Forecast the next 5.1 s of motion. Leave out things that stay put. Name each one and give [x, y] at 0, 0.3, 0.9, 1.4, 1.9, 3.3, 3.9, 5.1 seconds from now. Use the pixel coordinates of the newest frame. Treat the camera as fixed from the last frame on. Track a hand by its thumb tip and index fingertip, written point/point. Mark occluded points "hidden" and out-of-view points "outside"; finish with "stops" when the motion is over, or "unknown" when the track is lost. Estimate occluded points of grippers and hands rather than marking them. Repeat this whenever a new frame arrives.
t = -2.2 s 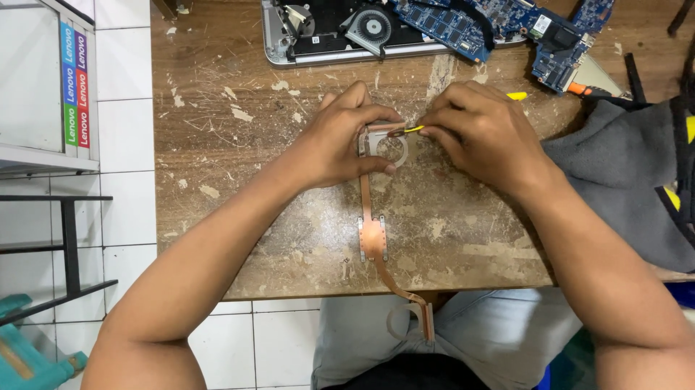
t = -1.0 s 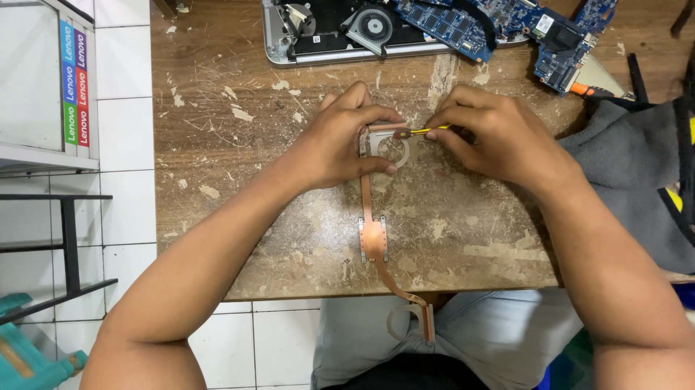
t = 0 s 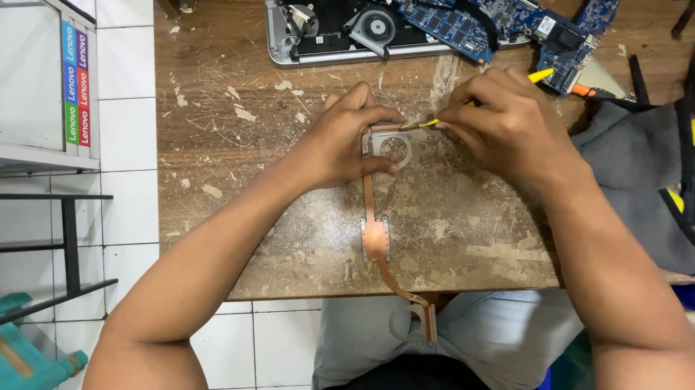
yellow toothbrush: [433, 122] [432, 131] [429, 127] [433, 122] [430, 123] [415, 126] [405, 127] [437, 122]
right hand: [436, 124]/[444, 116] [439, 135]/[436, 128] [432, 134]/[431, 123] [434, 124]/[442, 116] [433, 128]/[433, 116] [423, 126]/[422, 127] [411, 126]/[412, 127] [426, 124]/[428, 123]

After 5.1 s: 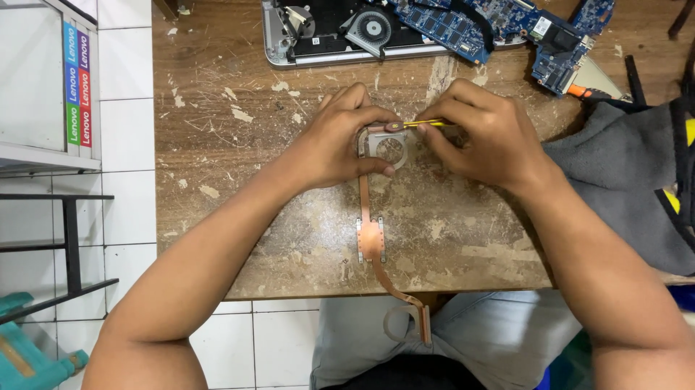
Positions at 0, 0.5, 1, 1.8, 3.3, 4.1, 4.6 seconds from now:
yellow toothbrush: [431, 122] [433, 124] [433, 123] [396, 127] [421, 133] [425, 131] [434, 120]
left hand: [390, 174]/[390, 124] [389, 174]/[392, 126] [389, 175]/[391, 126] [387, 174]/[390, 125] [388, 175]/[392, 134] [385, 173]/[383, 139] [385, 172]/[380, 135]
right hand: [421, 125]/[422, 123] [429, 126]/[428, 124] [425, 124]/[425, 123] [404, 129]/[411, 135] [415, 136]/[417, 134] [419, 136]/[422, 132] [426, 124]/[429, 122]

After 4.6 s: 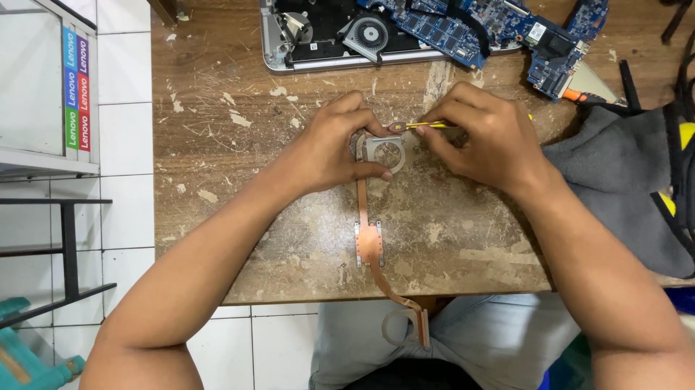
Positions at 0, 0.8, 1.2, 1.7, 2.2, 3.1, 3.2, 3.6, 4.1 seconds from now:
yellow toothbrush: [432, 125] [428, 129] [408, 130] [385, 134] [436, 119] [434, 127] [434, 127] [429, 134] [417, 134]
left hand: [384, 176]/[379, 140] [386, 178]/[383, 127] [386, 178]/[386, 122] [385, 179]/[387, 120] [386, 180]/[394, 137] [380, 175]/[375, 137] [380, 175]/[376, 133] [383, 177]/[383, 124] [385, 179]/[385, 130]
right hand: [424, 129]/[428, 127] [421, 132]/[424, 133] [412, 133]/[414, 137] [391, 137]/[398, 142] [422, 122]/[427, 117] [417, 129]/[421, 127] [418, 129]/[421, 126] [416, 141]/[419, 136] [421, 134]/[430, 137]

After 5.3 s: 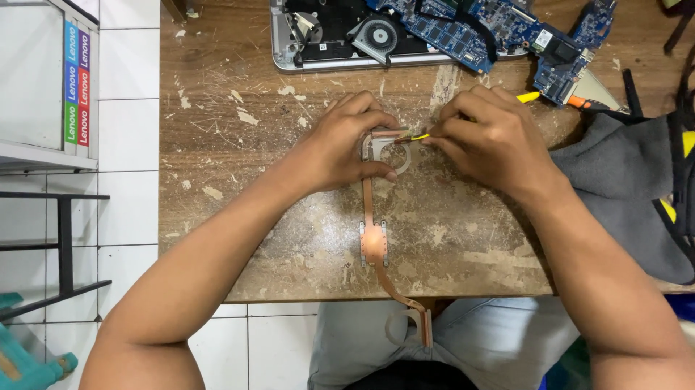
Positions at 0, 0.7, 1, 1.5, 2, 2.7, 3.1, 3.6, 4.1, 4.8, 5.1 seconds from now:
yellow toothbrush: [426, 136] [400, 138] [426, 131] [428, 130] [402, 143] [411, 134] [413, 136] [408, 141] [430, 131] [423, 132] [400, 140]
right hand: [431, 136]/[440, 139] [409, 131]/[417, 142] [412, 129]/[420, 144] [411, 131]/[418, 143] [406, 141]/[414, 144] [418, 133]/[425, 138] [421, 132]/[427, 135] [412, 139]/[421, 142] [414, 134]/[422, 145] [406, 133]/[414, 144] [403, 138]/[411, 143]

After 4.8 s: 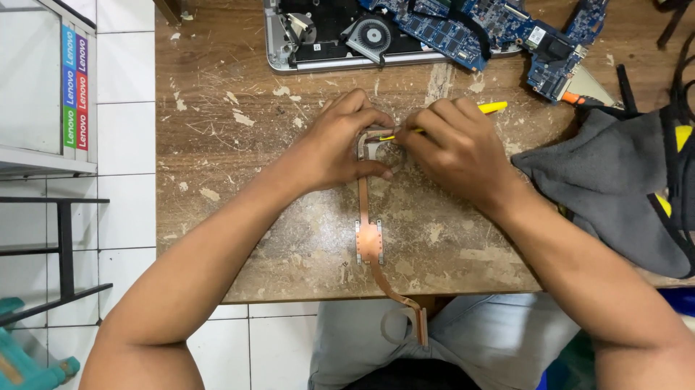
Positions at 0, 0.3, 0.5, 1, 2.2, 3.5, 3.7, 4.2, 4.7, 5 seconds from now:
yellow toothbrush: [418, 130] [395, 138] [395, 137] [395, 135] [397, 133] [413, 131] [417, 131] [426, 129] [436, 132] [433, 136]
right hand: [401, 131]/[409, 142] [399, 136]/[406, 141] [399, 139]/[404, 138] [397, 135]/[404, 137] [405, 134]/[406, 137] [419, 134]/[421, 133] [422, 133]/[421, 132] [427, 136]/[429, 131] [437, 140]/[440, 134] [436, 143]/[439, 137]

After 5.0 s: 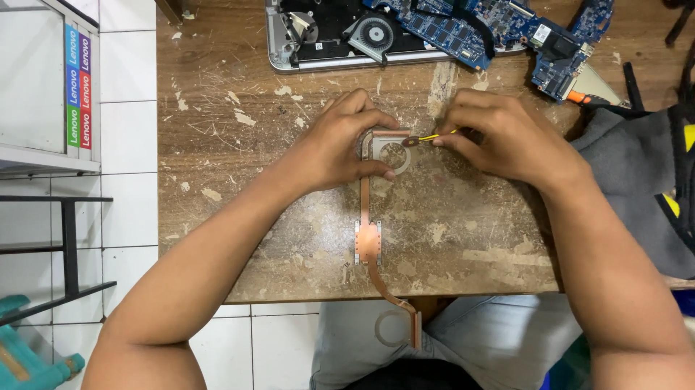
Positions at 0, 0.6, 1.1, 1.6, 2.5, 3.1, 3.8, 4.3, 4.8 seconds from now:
copper laptop heatsink: [368, 241] [368, 240] [370, 240] [372, 241] [368, 219] [376, 133] [339, 90] [338, 115] [335, 166]
yellow toothbrush: [435, 136] [432, 136] [425, 131] [430, 129] [432, 145] [482, 100] [448, 168] [448, 154] [444, 154]
left hand: [388, 178]/[398, 130] [389, 180]/[399, 130] [390, 174]/[392, 129] [388, 173]/[392, 123] [392, 139]/[387, 78] [396, 146]/[417, 125] [346, 79]/[353, 58] [294, 76]/[358, 92] [360, 135]/[375, 115]
right hand: [439, 144]/[442, 137] [432, 144]/[432, 134] [430, 132]/[435, 134] [424, 132]/[430, 131] [418, 148]/[413, 137] [474, 90]/[469, 61] [404, 177]/[402, 140] [417, 143]/[415, 125] [436, 144]/[408, 130]

